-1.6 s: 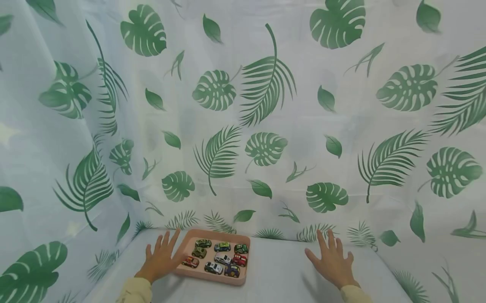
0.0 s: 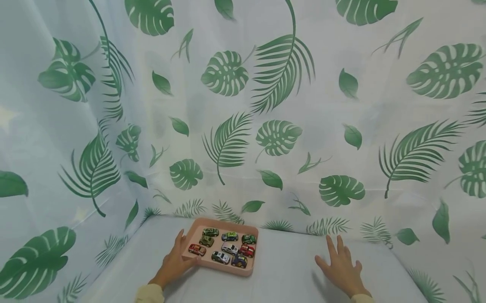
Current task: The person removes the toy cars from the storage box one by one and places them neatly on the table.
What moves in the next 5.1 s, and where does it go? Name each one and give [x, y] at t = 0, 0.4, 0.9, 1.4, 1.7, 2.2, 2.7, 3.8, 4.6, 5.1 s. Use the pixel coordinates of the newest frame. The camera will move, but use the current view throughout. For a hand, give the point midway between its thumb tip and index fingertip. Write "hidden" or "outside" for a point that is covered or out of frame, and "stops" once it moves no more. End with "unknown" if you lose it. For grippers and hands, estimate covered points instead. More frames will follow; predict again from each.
right hand: [330, 246] [322, 241] [297, 232] [259, 224] [245, 221] [229, 224] [220, 225] [214, 228] [218, 230] [219, 223]

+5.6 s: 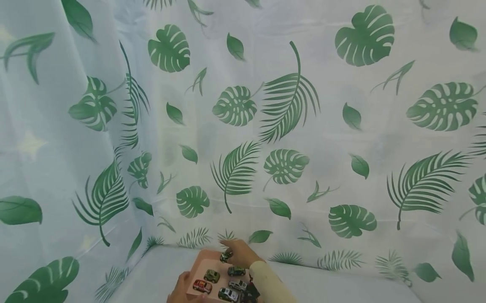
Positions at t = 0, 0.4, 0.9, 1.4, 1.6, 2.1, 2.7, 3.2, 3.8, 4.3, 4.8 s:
dark green camouflage toy car: [226, 256] [239, 256] [264, 251] [278, 259] [280, 262] [280, 268] [280, 272] [280, 274] stops
right hand: [231, 252] [245, 253] [271, 249] [285, 256] [287, 259] [287, 266] [286, 269] [288, 271] [284, 263] [277, 254] [260, 248]

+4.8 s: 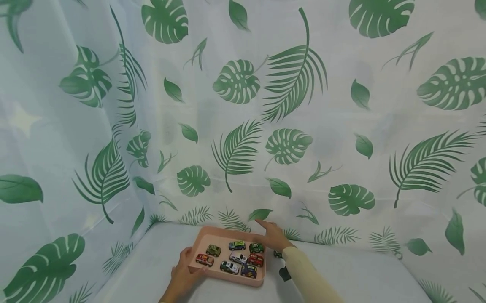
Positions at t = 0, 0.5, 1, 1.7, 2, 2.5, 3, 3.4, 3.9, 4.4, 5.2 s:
olive green toy car: [213, 250] [213, 250] [213, 250] [213, 250] [211, 251] [211, 247] [216, 242] [224, 239] [238, 237] [256, 239] [278, 249]
right hand: [261, 227] [244, 225] [228, 225] [215, 239] [214, 243] [218, 242] [220, 238] [228, 235] [241, 233] [259, 235] [282, 245]

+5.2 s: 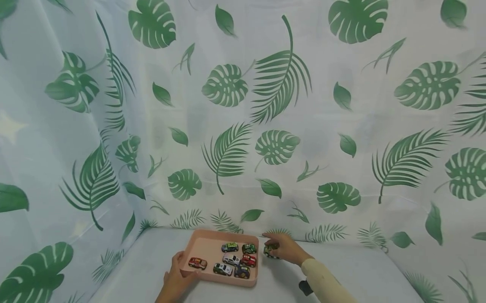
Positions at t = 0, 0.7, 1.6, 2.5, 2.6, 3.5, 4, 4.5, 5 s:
olive green toy car: [270, 248] [274, 262] [275, 267] stops
right hand: [274, 245] [278, 256] [275, 250] [252, 239] [245, 240] [210, 245] [201, 252] [202, 257] [203, 257]

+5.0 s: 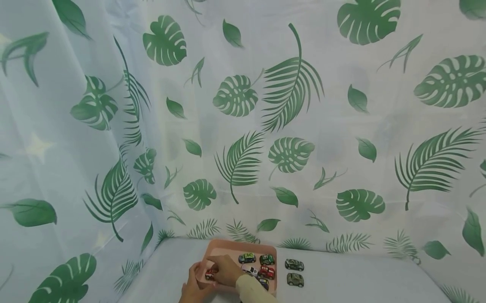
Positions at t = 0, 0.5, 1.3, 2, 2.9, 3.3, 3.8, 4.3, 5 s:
red and orange toy car: [211, 273] [217, 268] [236, 262] [255, 258] [279, 265] [288, 277] [290, 290] [292, 297] [295, 299]
right hand: [219, 268] [222, 263] [240, 255] [259, 253] [282, 258] [292, 269] [296, 280] [297, 289] [291, 274]

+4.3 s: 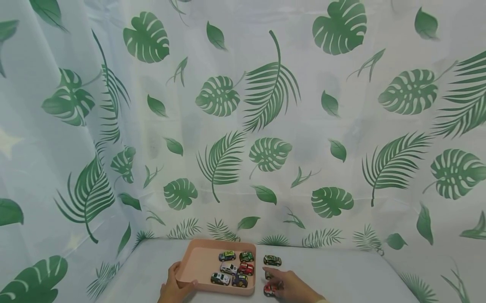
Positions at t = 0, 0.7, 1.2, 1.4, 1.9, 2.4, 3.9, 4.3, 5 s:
right hand: [275, 283] [270, 269] [259, 258] [255, 253] [242, 246] [234, 244] [229, 251] stops

